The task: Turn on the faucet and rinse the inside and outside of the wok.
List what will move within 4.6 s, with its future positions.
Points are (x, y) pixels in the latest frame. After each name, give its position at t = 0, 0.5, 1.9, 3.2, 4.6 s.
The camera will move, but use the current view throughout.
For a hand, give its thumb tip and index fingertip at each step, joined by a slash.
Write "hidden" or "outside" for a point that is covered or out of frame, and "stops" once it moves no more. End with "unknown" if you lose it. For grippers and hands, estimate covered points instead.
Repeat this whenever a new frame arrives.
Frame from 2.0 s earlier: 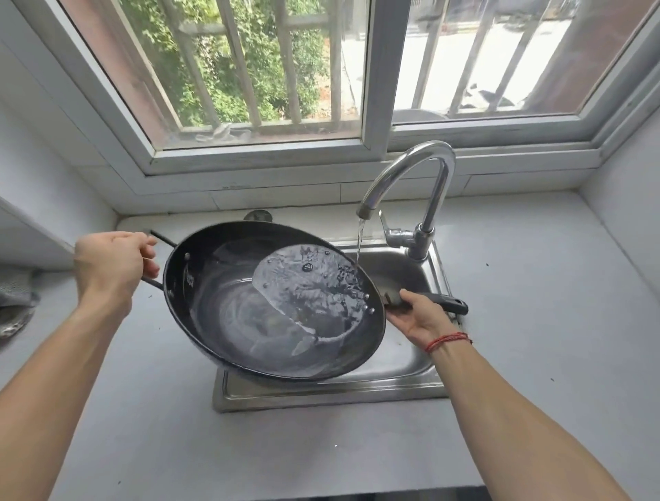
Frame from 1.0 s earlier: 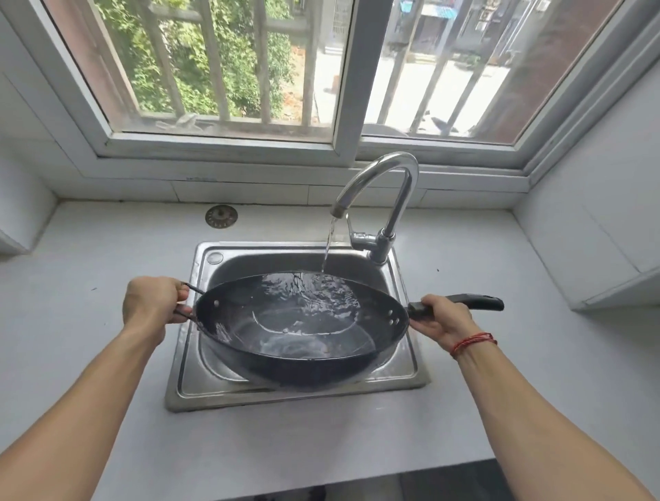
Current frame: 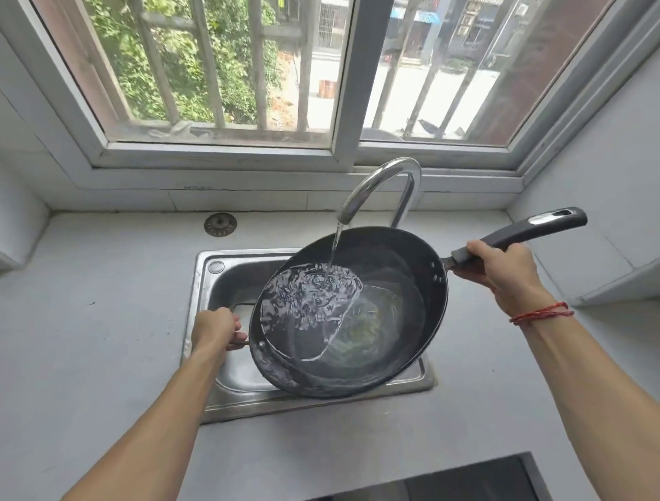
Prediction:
black wok with long handle: (349, 312) (346, 292) (272, 253) (284, 333) (296, 333)
left hand: (224, 322)/(237, 320) (222, 310)/(235, 305) (131, 248)/(143, 244) (146, 295)/(160, 300) (158, 301)/(166, 303)
right hand: (466, 244)/(469, 252) (463, 237)/(461, 243) (390, 250)/(377, 248) (396, 303)/(394, 306) (412, 277)/(416, 283)

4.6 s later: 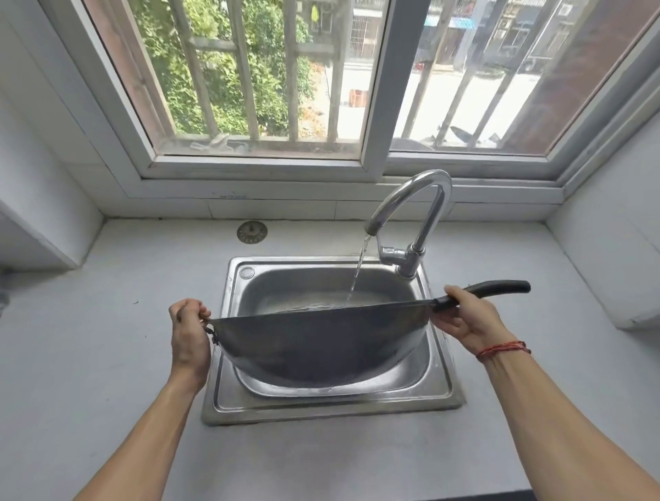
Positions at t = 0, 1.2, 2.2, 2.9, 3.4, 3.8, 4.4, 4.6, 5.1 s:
black wok with long handle: (321, 341) (299, 309) (307, 299) (311, 296) (310, 286) (312, 281) (310, 280) (311, 281) (317, 291)
left hand: (194, 304)/(201, 306) (194, 302)/(204, 316) (196, 283)/(211, 291) (201, 276)/(211, 293) (201, 267)/(210, 284) (206, 262)/(214, 280) (206, 260)/(214, 278) (206, 261)/(214, 281) (211, 268)/(219, 287)
right hand: (440, 290)/(444, 297) (413, 278)/(415, 281) (419, 277)/(421, 281) (420, 288)/(423, 290) (417, 278)/(421, 278) (416, 274)/(418, 275) (414, 274)/(414, 274) (413, 275)/(413, 276) (420, 286)/(422, 286)

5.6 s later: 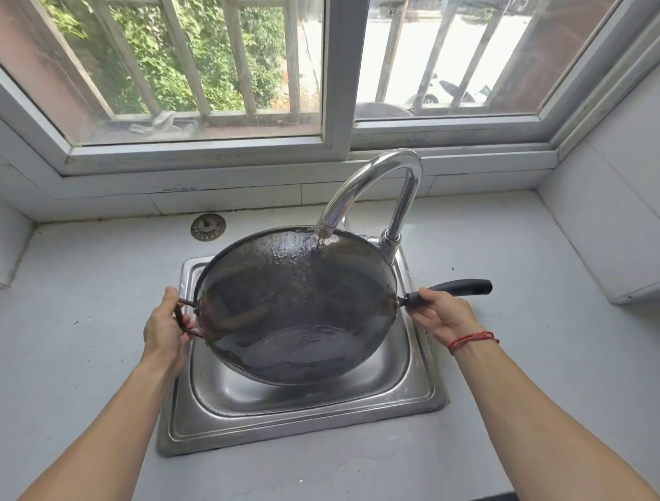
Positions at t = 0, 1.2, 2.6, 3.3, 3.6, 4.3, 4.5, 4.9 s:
black wok with long handle: (296, 306) (322, 304) (330, 304) (329, 299) (330, 297) (344, 297) stops
left hand: (171, 286)/(181, 306) (208, 274)/(219, 292) (223, 251)/(231, 276) (222, 244)/(231, 266) (222, 240)/(232, 262) (232, 235)/(238, 255) stops
right hand: (415, 294)/(417, 295) (438, 303)/(441, 303) (440, 325)/(443, 326) (445, 321)/(447, 322) (449, 321)/(451, 322) (462, 326)/(464, 327) stops

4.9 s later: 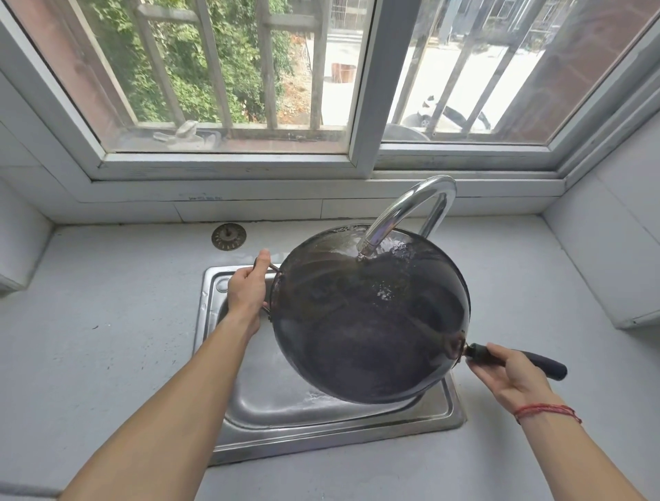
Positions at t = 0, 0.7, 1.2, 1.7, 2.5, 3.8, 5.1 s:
black wok with long handle: (370, 314) (374, 314) (370, 316) (367, 316) (343, 315) (303, 311) (312, 303)
left hand: (265, 249)/(269, 267) (269, 248)/(273, 271) (263, 253)/(267, 276) (259, 253)/(262, 277) (229, 262)/(237, 283) (181, 273)/(193, 294) (196, 267)/(201, 292)
right hand: (483, 348)/(485, 347) (486, 347)/(488, 346) (484, 347)/(486, 346) (480, 345)/(483, 343) (454, 335)/(452, 334) (416, 316)/(418, 314) (426, 301)/(427, 301)

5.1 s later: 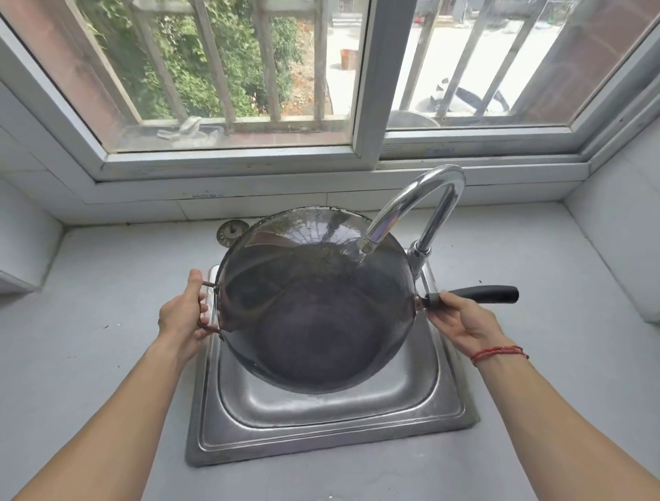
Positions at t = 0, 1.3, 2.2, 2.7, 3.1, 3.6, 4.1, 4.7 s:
black wok with long handle: (316, 301) (299, 314) (305, 363) (318, 362) (322, 351) (326, 327) (321, 311) (319, 301)
left hand: (198, 267)/(204, 291) (175, 292)/(190, 313) (167, 374)/(172, 367) (166, 381)/(176, 376) (170, 375)/(178, 377) (179, 366)/(188, 368) (190, 342)/(193, 344) (192, 320)/(200, 328)
right hand: (435, 297)/(436, 297) (424, 285)/(420, 283) (439, 326)/(447, 324) (461, 340)/(467, 337) (463, 346)/(469, 346) (465, 341)/(472, 347) (451, 327)/(457, 330) (440, 307)/(442, 308)

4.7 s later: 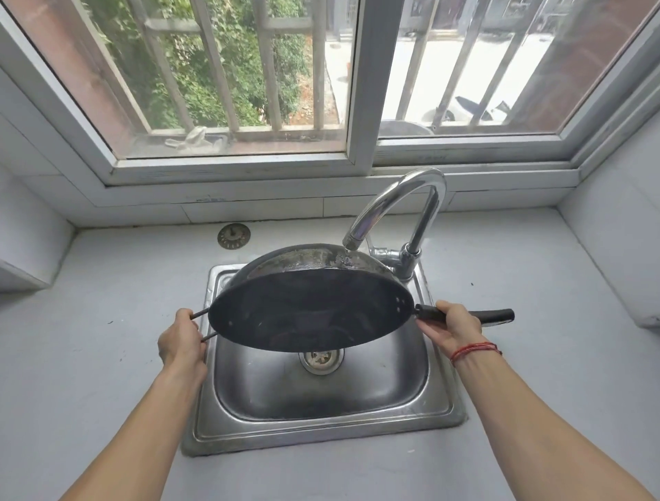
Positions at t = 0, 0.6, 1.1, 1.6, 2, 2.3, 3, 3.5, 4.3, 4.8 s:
black wok with long handle: (311, 299) (302, 292) (290, 293) (290, 295) (315, 296) (335, 295) (355, 296) (357, 299) (365, 296) (365, 294)
left hand: (190, 314)/(197, 322) (186, 316)/(190, 320) (170, 322)/(177, 325) (168, 327)/(177, 331) (198, 319)/(203, 321) (218, 305)/(224, 308) (240, 282)/(243, 288) (241, 282)/(245, 285) (252, 266)/(251, 266) (255, 262)/(253, 265)
right hand: (430, 307)/(432, 308) (419, 298)/(419, 299) (407, 295)/(408, 294) (406, 294)/(407, 294) (431, 302)/(431, 305) (450, 314)/(450, 316) (466, 333)/(465, 335) (470, 343)/(468, 343) (472, 356)/(470, 353) (472, 356)/(468, 351)

